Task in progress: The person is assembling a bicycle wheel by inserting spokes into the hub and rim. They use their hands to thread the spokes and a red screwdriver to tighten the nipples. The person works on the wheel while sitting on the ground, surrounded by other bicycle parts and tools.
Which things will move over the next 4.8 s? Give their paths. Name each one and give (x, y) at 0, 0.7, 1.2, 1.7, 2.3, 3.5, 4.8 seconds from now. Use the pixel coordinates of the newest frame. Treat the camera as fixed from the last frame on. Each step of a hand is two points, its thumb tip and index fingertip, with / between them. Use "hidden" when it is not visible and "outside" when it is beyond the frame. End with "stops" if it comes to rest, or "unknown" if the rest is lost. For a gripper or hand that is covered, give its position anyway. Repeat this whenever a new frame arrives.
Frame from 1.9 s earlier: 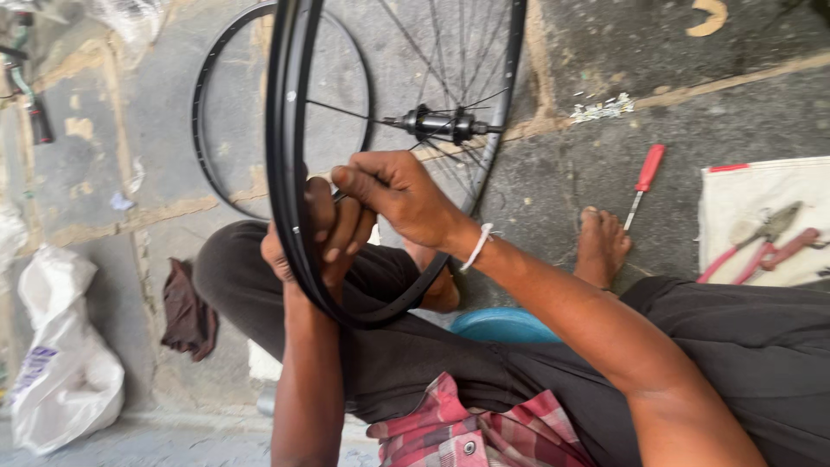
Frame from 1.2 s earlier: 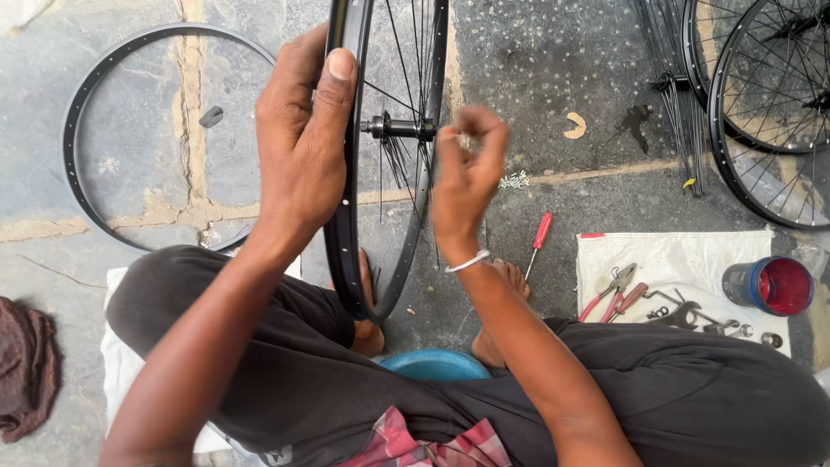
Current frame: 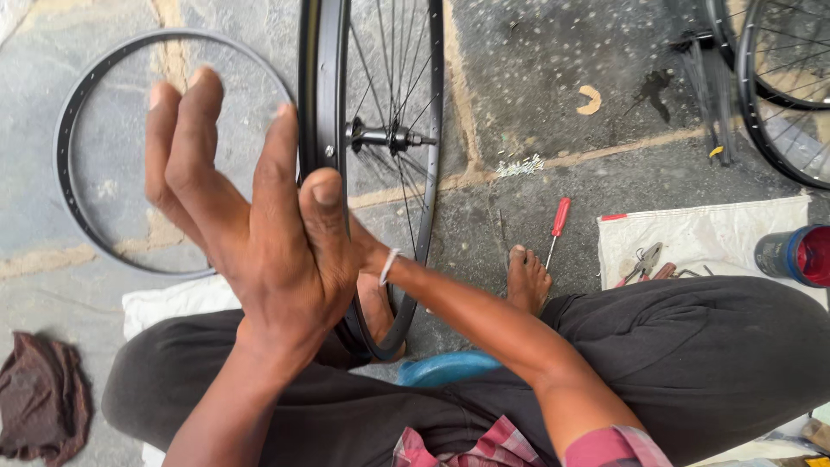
partly laced black bicycle wheel: (372, 136) (387, 108) (398, 126) (405, 135) (402, 141) (334, 136) (331, 137)
left hand: (330, 176)/(292, 108) (397, 214)/(359, 162) (400, 220)/(365, 170) (417, 242)/(381, 174) (410, 245)/(383, 165) (363, 190)/(324, 166) (428, 189)/(385, 183)
right hand: (303, 229)/(300, 222) (410, 178)/(407, 175) (425, 167)/(403, 184) (413, 169)/(418, 165) (437, 169)/(441, 161) (546, 171)/(545, 173) outside

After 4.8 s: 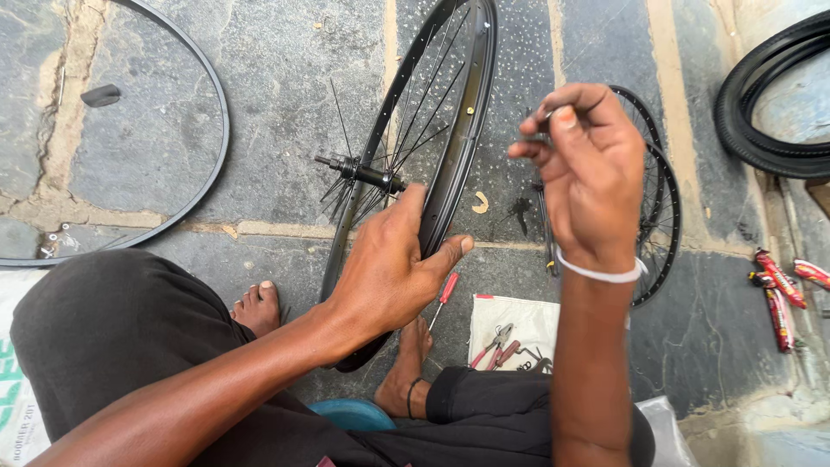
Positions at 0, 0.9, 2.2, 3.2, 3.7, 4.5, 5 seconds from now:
partly laced black bicycle wheel: (399, 179) (389, 187) (376, 213) (386, 216) (393, 212) (395, 180) (363, 181)
left hand: (469, 243)/(431, 228) (458, 247)/(440, 221) (278, 286)/(284, 257) (330, 243)/(312, 188) (346, 233)/(345, 197) (292, 218)/(295, 248) (235, 268)/(243, 308)
right hand: (550, 124)/(542, 112) (453, 229)/(439, 155) (323, 227)/(316, 254) (328, 244)/(301, 251) (348, 248)/(324, 221) (434, 162)/(430, 159) (371, 216)/(374, 211)

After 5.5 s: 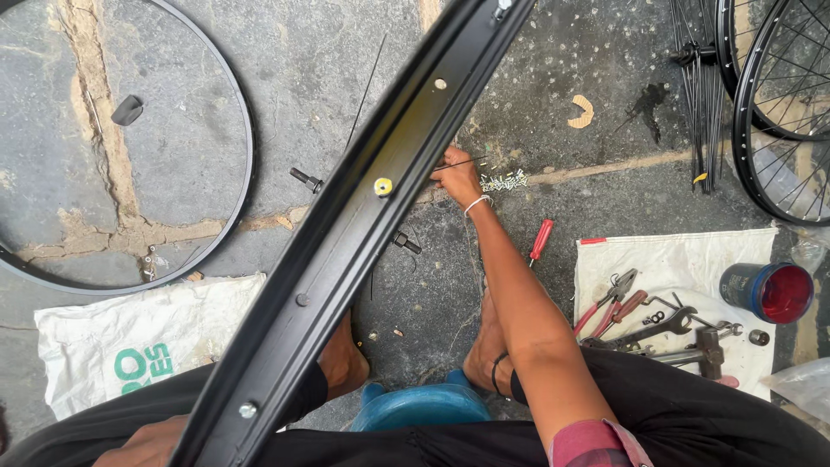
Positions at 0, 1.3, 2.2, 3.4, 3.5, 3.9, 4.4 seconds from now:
partly laced black bicycle wheel: (353, 211) (349, 218) (360, 255) (367, 355) (370, 336) (373, 300) (377, 290)
left hand: (198, 416)/(208, 420) (202, 413)/(209, 384) outside/(263, 448) outside outside outside outside
right hand: (425, 168)/(424, 161) (472, 77)/(475, 62) outside (257, 436)/(261, 415) (255, 431)/(261, 412) (249, 451)/(253, 421) (255, 443)/(255, 416)

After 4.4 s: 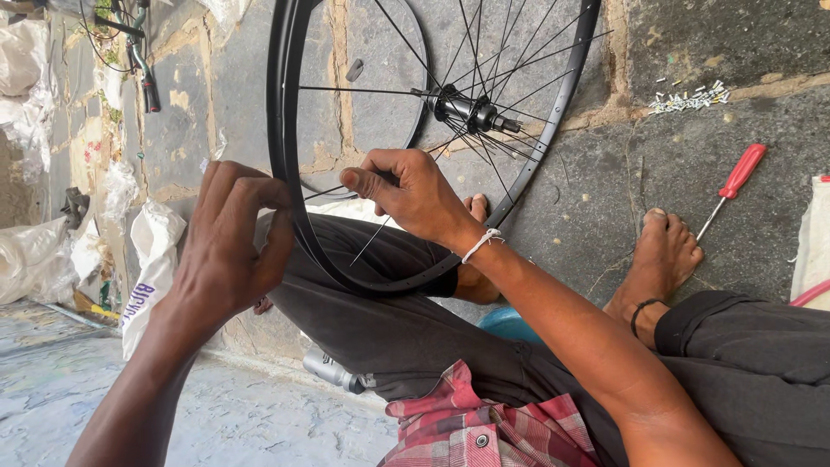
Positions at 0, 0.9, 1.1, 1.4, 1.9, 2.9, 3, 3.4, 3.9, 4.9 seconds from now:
partly laced black bicycle wheel: (447, 109) (456, 107) (453, 106) (456, 106) (455, 103) (460, 93) (450, 91) (425, 56) outside (352, 81)
left hand: (289, 214)/(281, 197) (292, 209)/(287, 192) (290, 204)/(285, 189) (293, 209)/(288, 193) (298, 217)/(287, 197) (361, 281)/(347, 195) (390, 286)/(374, 186) (420, 173)/(382, 139) (451, 156)/(413, 103) (447, 154)/(424, 115)
right hand: (344, 181)/(366, 202) (352, 180)/(369, 201) (351, 179)/(369, 200) (353, 179)/(372, 200) (353, 179)/(375, 200) (374, 154)/(394, 175) (371, 140)/(385, 162) (627, 4)/outside (702, 77)/(707, 63) (379, 126)/(349, 67)

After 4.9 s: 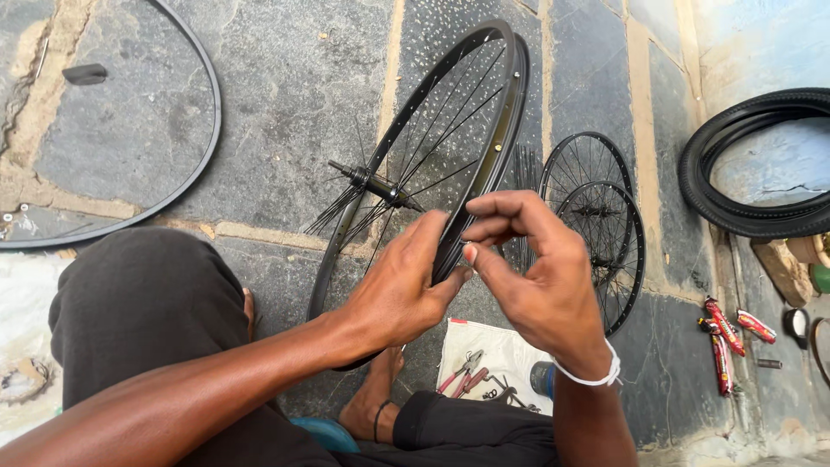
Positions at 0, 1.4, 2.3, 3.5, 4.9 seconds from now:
partly laced black bicycle wheel: (409, 192) (454, 199) (455, 195) (452, 199) (488, 203)
left hand: (467, 271)/(451, 240) (378, 217)/(377, 175) (387, 220)/(382, 179) (383, 218)/(380, 179) (470, 191)/(455, 192)
right hand: (472, 246)/(474, 205) (385, 230)/(362, 208) (390, 212)/(347, 207) (376, 226)/(349, 208) (308, 211)/(339, 187)

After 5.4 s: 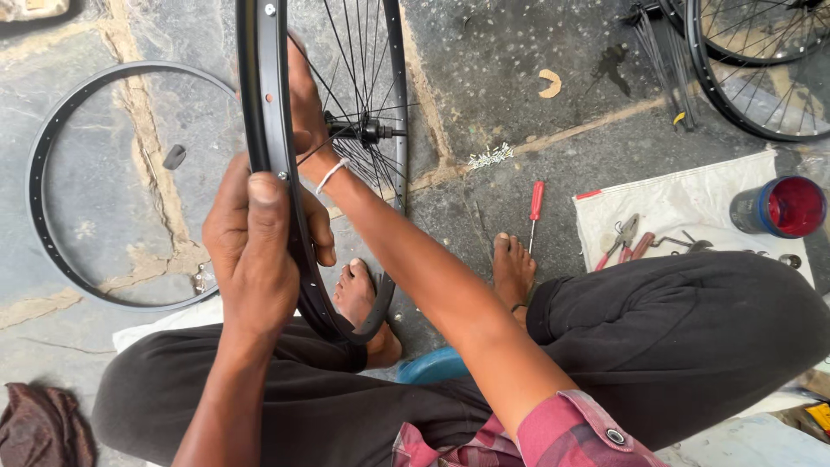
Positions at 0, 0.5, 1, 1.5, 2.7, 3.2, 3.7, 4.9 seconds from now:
partly laced black bicycle wheel: (337, 130) (328, 100) (323, 116) (314, 106) (258, 123) (244, 108) (262, 110) (251, 121)
left hand: (257, 179)/(305, 150) (357, 221)/(322, 173) (351, 216)/(325, 180) (339, 217)/(313, 177) (314, 206)/(262, 187) (288, 196)/(246, 191) (294, 217)/(261, 226) (309, 220)/(282, 189)
right hand: (249, 88)/(250, 53) (353, 155)/(346, 162) (367, 138)/(382, 137) (380, 142)/(374, 141) (393, 164)/(389, 161) (483, 177)/(483, 162) (483, 167)/(487, 162) (425, 84)/(419, 80)

